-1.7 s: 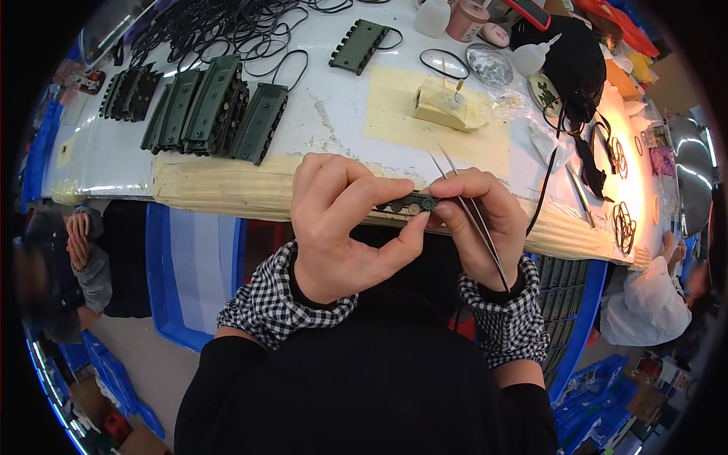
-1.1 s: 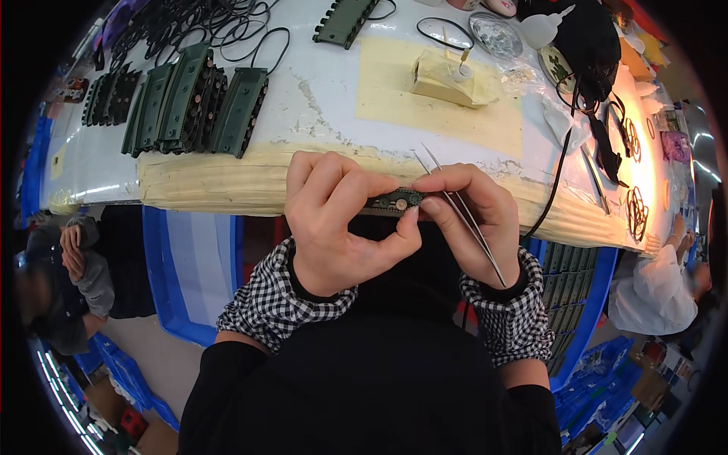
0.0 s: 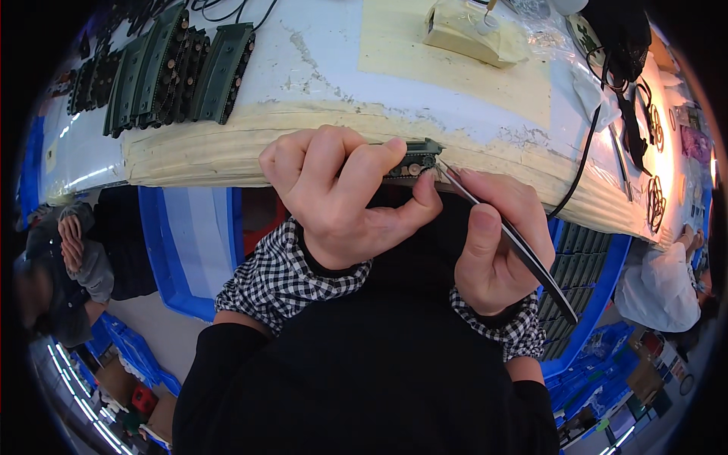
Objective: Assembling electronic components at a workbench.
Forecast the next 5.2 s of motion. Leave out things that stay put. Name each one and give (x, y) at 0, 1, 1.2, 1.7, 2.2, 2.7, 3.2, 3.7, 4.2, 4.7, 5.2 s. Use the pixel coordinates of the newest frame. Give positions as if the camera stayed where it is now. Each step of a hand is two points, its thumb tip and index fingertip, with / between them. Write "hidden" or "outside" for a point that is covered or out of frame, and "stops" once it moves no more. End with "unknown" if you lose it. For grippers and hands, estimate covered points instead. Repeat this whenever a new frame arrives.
metal tweezers: (512, 239) (535, 227) (527, 218) (527, 228) (546, 212) (495, 179) (499, 176) (489, 186) (522, 178) (529, 195) (532, 192)
right hand: (461, 199)/(471, 174) (479, 195)/(478, 173) (472, 190)/(471, 172) (451, 197)/(458, 174) (495, 189)/(492, 164) (445, 160)/(445, 138) (455, 155)/(443, 138) (450, 158)/(446, 143) (475, 169)/(492, 113) (461, 181)/(464, 157) (461, 176)/(464, 155)

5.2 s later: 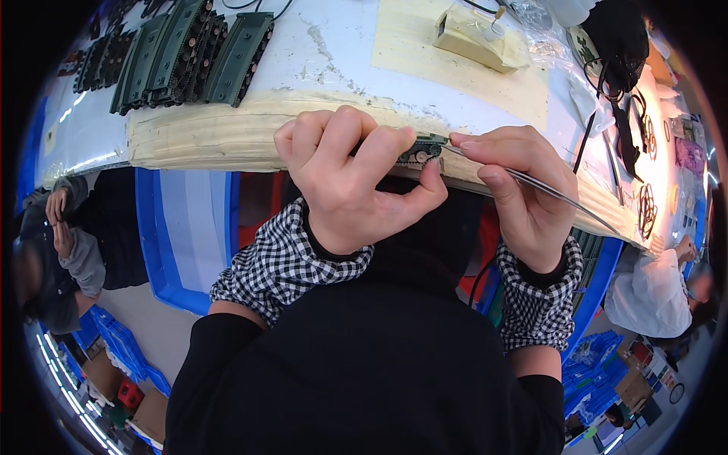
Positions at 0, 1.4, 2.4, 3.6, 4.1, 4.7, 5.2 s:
green model tank hull: (399, 150) (404, 149) (486, 145) (425, 53) stops
metal tweezers: (532, 184) (529, 205) (566, 196) (598, 89) (597, 88) (599, 87) (611, 90)
thin glue applicator needle: (498, 15) (498, 15) (498, 15) (521, 44) (521, 43) (525, 36) (544, 29)
left hand: (416, 157)/(405, 141) (418, 160)/(404, 144) (462, 121)/(451, 106) (434, 73)/(432, 37) (437, 74)/(432, 38) unknown
right hand: (468, 167)/(471, 148) (461, 168)/(462, 156) (517, 136)/(525, 127) (562, 30)/(541, 34) (559, 32)/(540, 32) (555, 26)/(542, 29) (581, 27)/(565, 27)

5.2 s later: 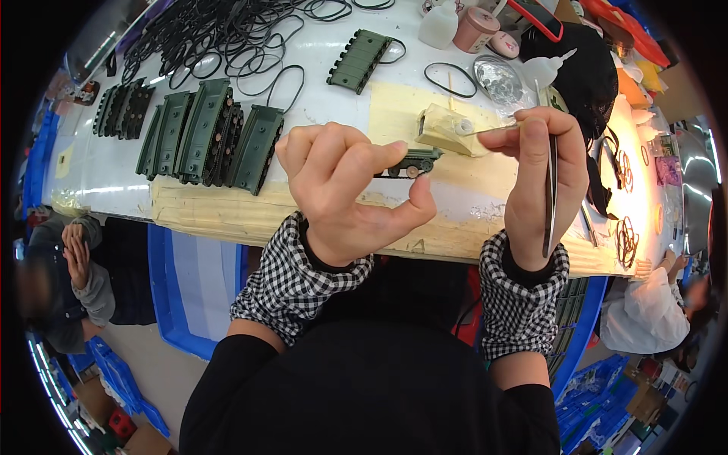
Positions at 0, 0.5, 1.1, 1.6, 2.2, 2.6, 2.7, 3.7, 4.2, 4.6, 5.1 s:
green model tank hull: (398, 163) (420, 174) (439, 192) (432, 189) (398, 173) (405, 178) (404, 179) (394, 177) (403, 193) (408, 204) (407, 211)
metal tweezers: (551, 171) (575, 200) (538, 212) (557, 210) (524, 177) (535, 209) (533, 209) (514, 181) (490, 222) (493, 236) (492, 243)
thin glue applicator needle: (491, 130) (515, 144) (485, 177) (498, 160) (495, 126) (482, 179) (479, 179) (470, 116) stops
left hand: (403, 172)/(395, 151) (408, 164)/(399, 152) (417, 172)/(414, 170) (424, 180)/(412, 168) (407, 185)/(400, 167) (415, 189)/(410, 173) (415, 190)/(410, 173) (404, 189)/(393, 174) (409, 202)/(401, 185) (414, 212)/(409, 193) (415, 216)/(410, 200)
right hand: (526, 118)/(515, 117) (552, 145)/(548, 140) (492, 167)/(500, 163) (534, 153)/(526, 148) (506, 125)/(517, 126) (510, 170)/(501, 164) (505, 170)/(498, 164) (488, 137)/(501, 121) (444, 200)/(456, 182) (450, 208)/(461, 192) (449, 215)/(459, 197)

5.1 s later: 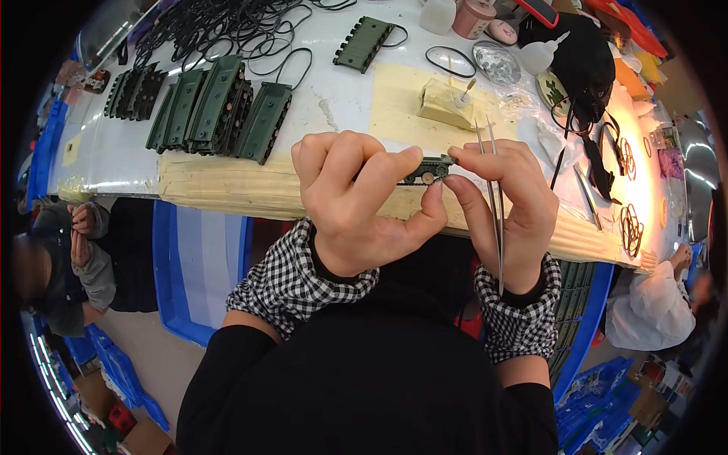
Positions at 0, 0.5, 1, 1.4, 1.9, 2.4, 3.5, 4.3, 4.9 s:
green model tank hull: (409, 171) (404, 168) (408, 165) (439, 155) (450, 163) (465, 156) (442, 169) (440, 173) (434, 183)
metal tweezers: (496, 202) (510, 204) (523, 210) (519, 176) (531, 180) (545, 177) (504, 207) (520, 191) (514, 181)
left hand: (418, 179)/(412, 157) (407, 179)/(403, 155) (401, 179)/(407, 150) (431, 173)/(430, 129) (436, 187)/(435, 137) (442, 189)/(435, 147) (420, 168)/(416, 142) (416, 179)/(411, 121) (413, 194)/(403, 119)
right hand: (451, 177)/(460, 154) (458, 184)/(473, 149) (472, 202)/(483, 172) (467, 162)/(484, 131) (506, 150)/(496, 134) (498, 143)/(524, 148) (444, 180)/(481, 187) (459, 164)/(499, 162) (455, 163)/(491, 159)

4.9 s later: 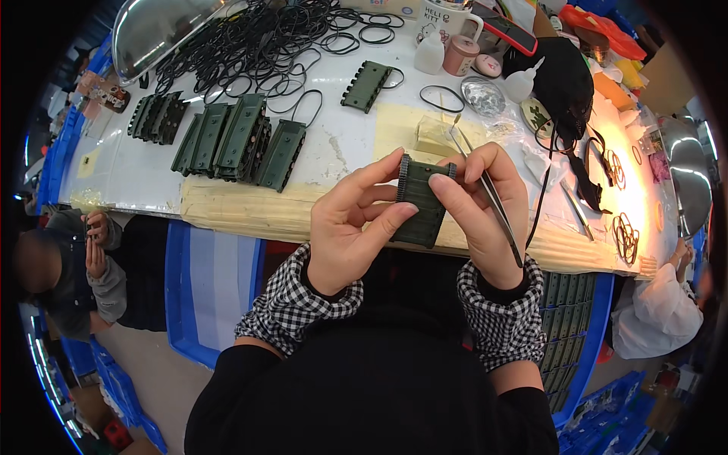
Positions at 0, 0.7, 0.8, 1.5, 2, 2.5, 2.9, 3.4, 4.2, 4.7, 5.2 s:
green model tank hull: (422, 201) (416, 195) (407, 202) (279, 147) (276, 153) stops
metal tweezers: (489, 193) (488, 176) (480, 181) (283, 185) (361, 118) (347, 180) hidden hidden hidden (516, 194) (516, 186)
green model tank hull: (366, 86) (366, 86) (366, 86) (366, 86) (351, 91) (327, 99) (374, 239) (387, 224) (409, 220) (393, 220) (388, 224)
black rubber track loop: hidden hidden hidden hidden hidden hidden hidden hidden (582, 188) (450, 203) (445, 202)
left hand: (407, 213)/(396, 151) (384, 211)/(386, 163) (374, 216)/(377, 167) (244, 205)/(236, 193) (254, 205)/(246, 197) (263, 194)/(311, 171) (365, 183)/(404, 184) (374, 182)/(396, 175) (406, 186)/(438, 182) (381, 176)/(429, 172) (383, 184)/(424, 173)
right hand: (439, 183)/(469, 178) (446, 153)/(461, 158) (431, 176)/(456, 169) (298, 189)/(297, 188) (350, 98)/(338, 89) (329, 166)/(324, 156) (475, 298)/(505, 246) (640, 235)/(639, 238) (598, 180)/(594, 174) (471, 182)/(455, 187) (467, 180)/(445, 180)

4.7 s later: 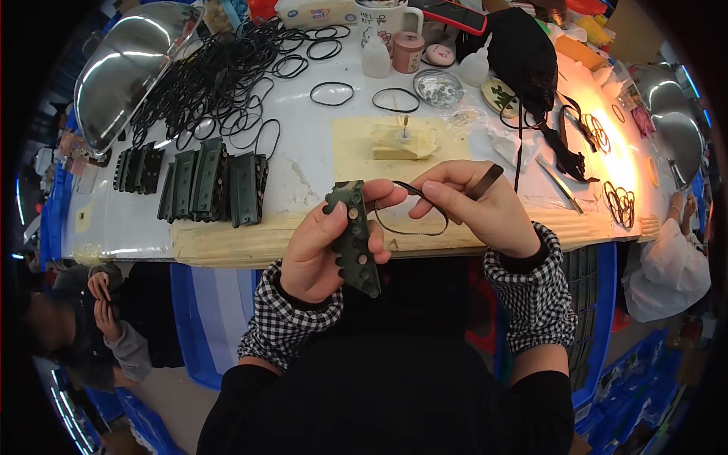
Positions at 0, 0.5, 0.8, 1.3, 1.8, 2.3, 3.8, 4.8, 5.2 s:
metal tweezers: (478, 188) (476, 180) (483, 181) (463, 203) (434, 229) (460, 226) hidden hidden hidden
green model tank hull: (354, 238) (349, 243) (353, 259) (338, 245) (362, 243) (350, 242) (355, 239) (347, 242) (357, 246)
black rubber track loop: (411, 209) (401, 211) (408, 223) (384, 198) (415, 204) (422, 211) (621, 179) (617, 157) (617, 157)
black rubber track loop: hidden hidden hidden hidden hidden hidden hidden (605, 196) (595, 175)
left hand: (332, 200)/(384, 183) (333, 208)/(379, 185) (350, 257)/(395, 224) (334, 243)/(371, 196) (374, 232)/(397, 212) (348, 213)/(387, 204) (333, 216)/(361, 206) (330, 216)/(357, 207) (345, 224)/(373, 211)
right hand: (427, 186)/(415, 191) (421, 184)/(402, 187) (426, 186)/(404, 186) (407, 206)/(395, 199) (423, 185)/(401, 160) (423, 189)/(417, 175) (620, 166)/(623, 163) (617, 189)/(616, 190) (607, 172)/(608, 168)

